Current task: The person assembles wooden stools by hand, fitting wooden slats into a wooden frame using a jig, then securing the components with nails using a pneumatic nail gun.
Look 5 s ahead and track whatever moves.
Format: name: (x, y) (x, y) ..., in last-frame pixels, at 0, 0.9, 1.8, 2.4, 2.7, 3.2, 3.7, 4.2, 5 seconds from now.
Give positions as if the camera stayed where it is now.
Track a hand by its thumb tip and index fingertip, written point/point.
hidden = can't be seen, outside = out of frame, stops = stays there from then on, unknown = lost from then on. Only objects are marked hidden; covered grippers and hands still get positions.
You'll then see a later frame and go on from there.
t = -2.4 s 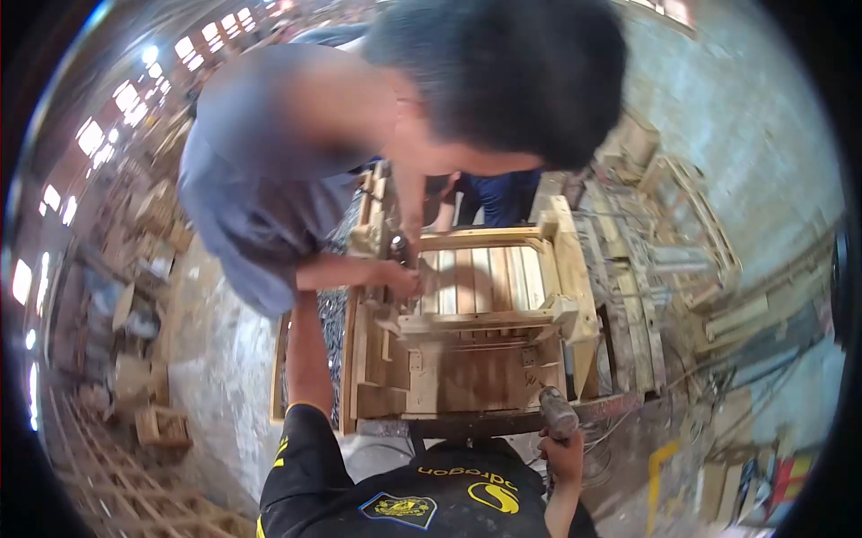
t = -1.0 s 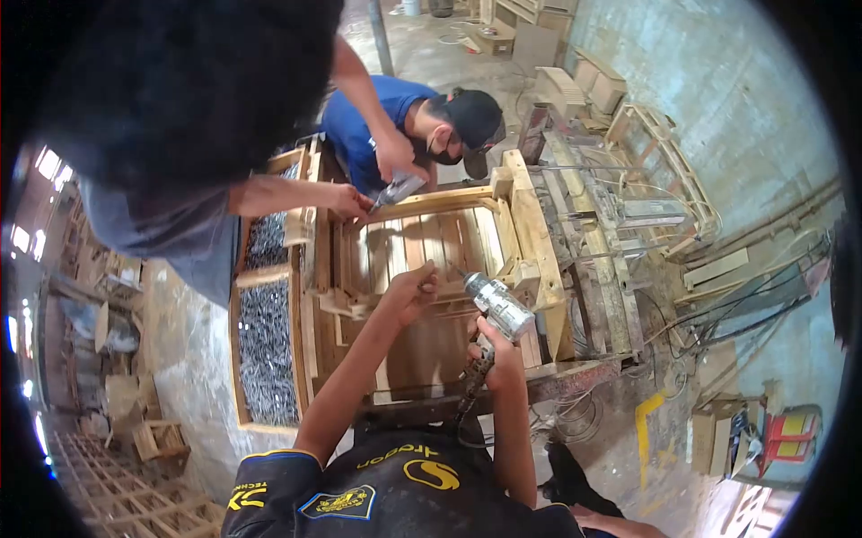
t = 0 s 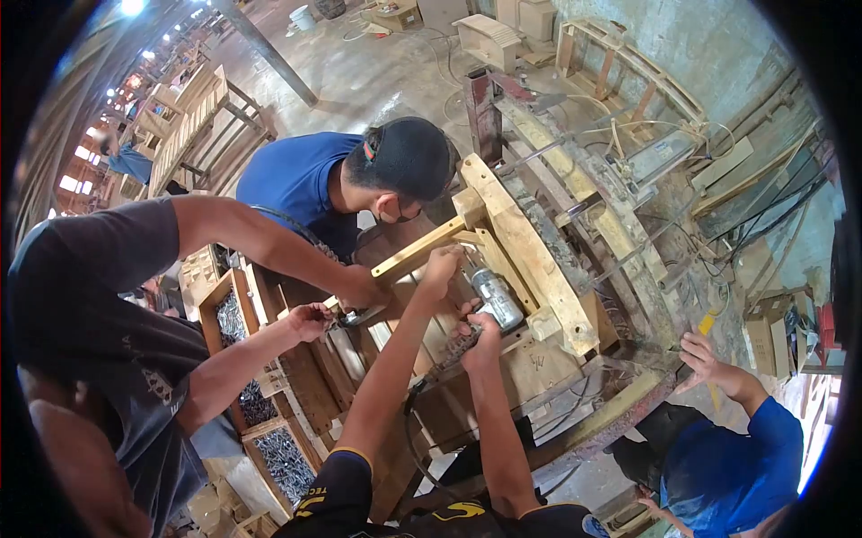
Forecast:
silver pneumatic screwdriver: (494, 301) (493, 288) (463, 302) (433, 334) (435, 317) (444, 315) (441, 312) (427, 277) (435, 308)
left hand: (459, 247)/(469, 252) (429, 275)/(438, 276) (416, 285)/(422, 298) (468, 272)/(459, 273) (467, 259)/(460, 260) (471, 250)/(469, 245) (468, 254)/(464, 250) (388, 269)/(382, 258) (388, 311)/(389, 301)
right hand: (473, 317)/(477, 303) (474, 303)/(478, 294) (460, 340)/(466, 312) (451, 373)/(456, 335) (448, 351)/(456, 316) (447, 340)/(456, 302) (439, 332)/(449, 299) (416, 312)/(436, 285) (438, 341)/(455, 308)

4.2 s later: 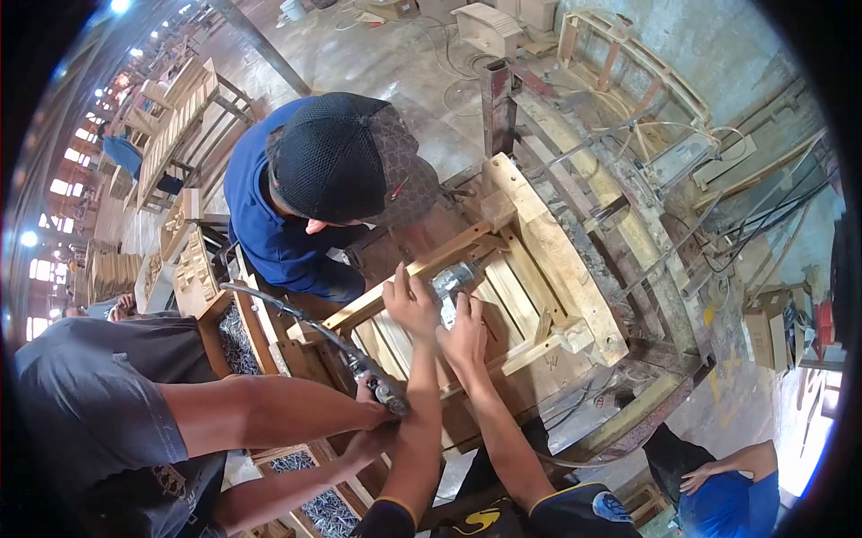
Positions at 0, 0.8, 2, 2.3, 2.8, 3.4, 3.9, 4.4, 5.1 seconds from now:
silver pneumatic screwdriver: (453, 286) (464, 321) (496, 464) (489, 464) (476, 428) (480, 392) (488, 385) (485, 356) (513, 441)
left hand: (410, 279)/(403, 266) (410, 323)/(410, 312) (483, 379)/(487, 371) (497, 373)/(499, 368) (500, 344)/(499, 349) (529, 322)/(528, 323) (533, 319)/(531, 316) (457, 331)/(469, 337) (444, 404)/(451, 400)
right hand: (441, 325)/(463, 295) (469, 357)/(486, 321) (523, 491)/(523, 457) (518, 491)/(513, 458) (500, 460)/(499, 422) (473, 408)/(497, 373) (475, 396)/(500, 364) (477, 391)/(497, 363) (518, 470)/(524, 439)

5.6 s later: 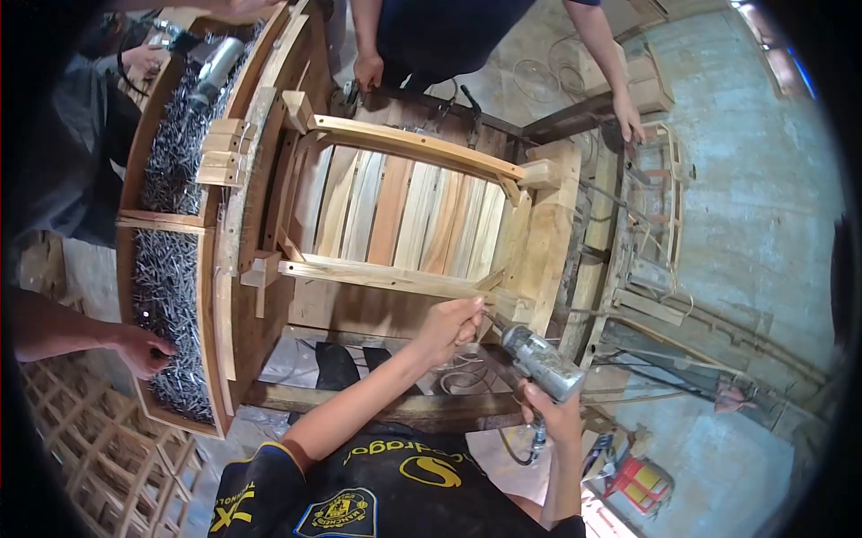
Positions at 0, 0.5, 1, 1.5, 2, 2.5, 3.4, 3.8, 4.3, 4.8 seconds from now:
silver pneumatic screwdriver: (541, 363) (591, 296) (550, 235) (513, 230) (521, 209) (575, 347) (562, 362) (597, 366) stops
slatted wooden stool with a reddish slat: (397, 213) (397, 213) (397, 213) (397, 213) (397, 213) (397, 213) (415, 203) (424, 203) (409, 209) (412, 205)
left hand: (476, 302)/(483, 312) (494, 268)/(504, 271) (490, 271)/(504, 268) (376, 243)/(377, 236) (373, 241)/(370, 234) (381, 244)/(378, 238) (402, 255)/(390, 251) (392, 201)/(391, 198) (403, 151)/(408, 139) (404, 153)/(399, 143)
right hand: (525, 390)/(527, 376) (562, 291)/(585, 257) (528, 239)/(537, 189) (508, 226)/(514, 193) (530, 231)/(537, 184) (577, 392)/(626, 374) (548, 406)/(581, 413) (380, 343)/(398, 327) (416, 271)/(416, 275) (411, 264)/(406, 268)

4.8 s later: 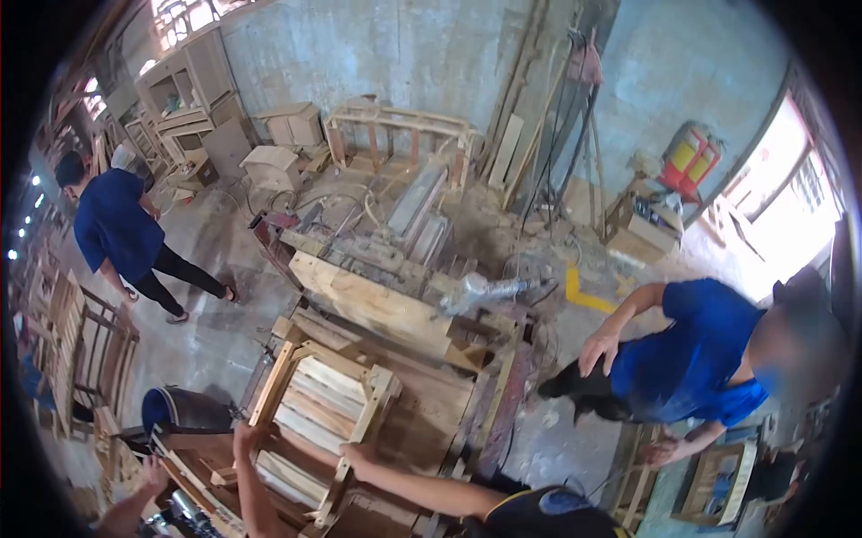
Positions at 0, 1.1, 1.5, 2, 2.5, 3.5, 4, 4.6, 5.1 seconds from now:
slatted wooden stool with a reddish slat: (317, 420) (329, 417) (348, 453) (531, 382) (648, 339) (703, 374) (672, 409) hidden hidden
left hand: (264, 426)/(261, 424) (299, 488)/(293, 491) outside unknown
right hand: (340, 446)/(346, 448) (405, 428)/(404, 423) (495, 471)/(485, 454) (594, 448)/(591, 439) (640, 434)/(636, 426) (699, 454)/(697, 444) (656, 485)/(653, 486) (572, 486)/(572, 484) (487, 406)/(490, 397)

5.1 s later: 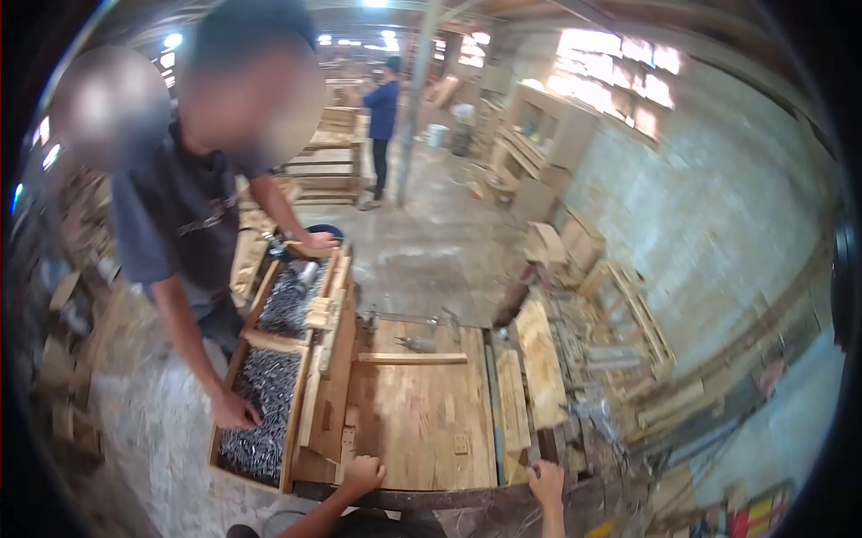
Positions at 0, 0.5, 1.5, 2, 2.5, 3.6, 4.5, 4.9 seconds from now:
left hand: (386, 466)/(376, 470) (388, 480)/(382, 489) stops
right hand: (533, 467)/(538, 467) (531, 467)/(535, 469) (535, 465)/(537, 468) (533, 466)/(536, 468) (533, 466)/(536, 469) (609, 437)/(612, 434) (617, 436)/(613, 435) (623, 433)/(620, 438)

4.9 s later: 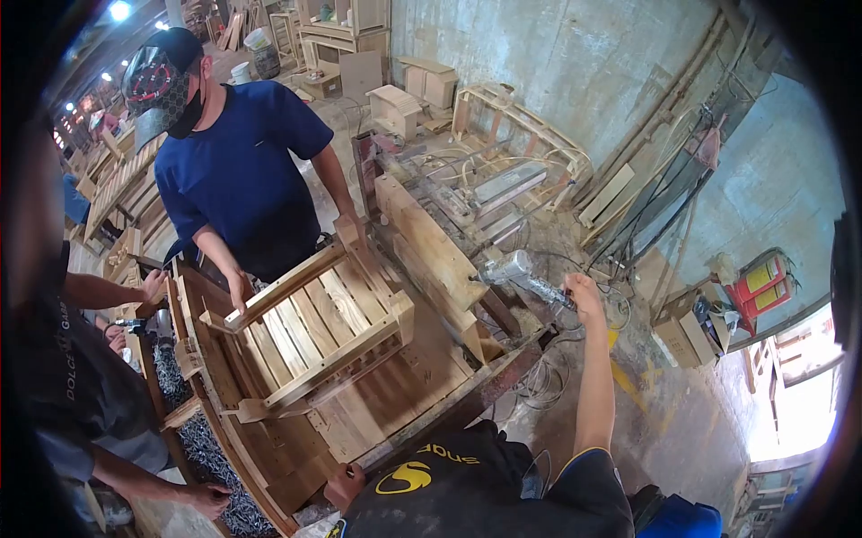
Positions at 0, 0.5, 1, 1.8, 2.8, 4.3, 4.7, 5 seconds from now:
silver pneumatic screwdriver: (512, 269) (512, 269) (512, 269) (512, 269) (465, 303) stops
left hand: (352, 466)/(350, 472) (353, 466)/(351, 471) (354, 464)/(352, 469) (354, 464)/(351, 468) (502, 324)/(510, 307) (220, 480)/(214, 479) (233, 478)/(223, 474) (227, 482)/(223, 479)
right hand: (565, 276)/(565, 282) (596, 265)/(593, 272) (626, 268)/(628, 265) (539, 318)/(546, 311) (535, 333)/(537, 336) (467, 321)/(472, 306) (484, 306)/(492, 287) (391, 350)/(392, 346)

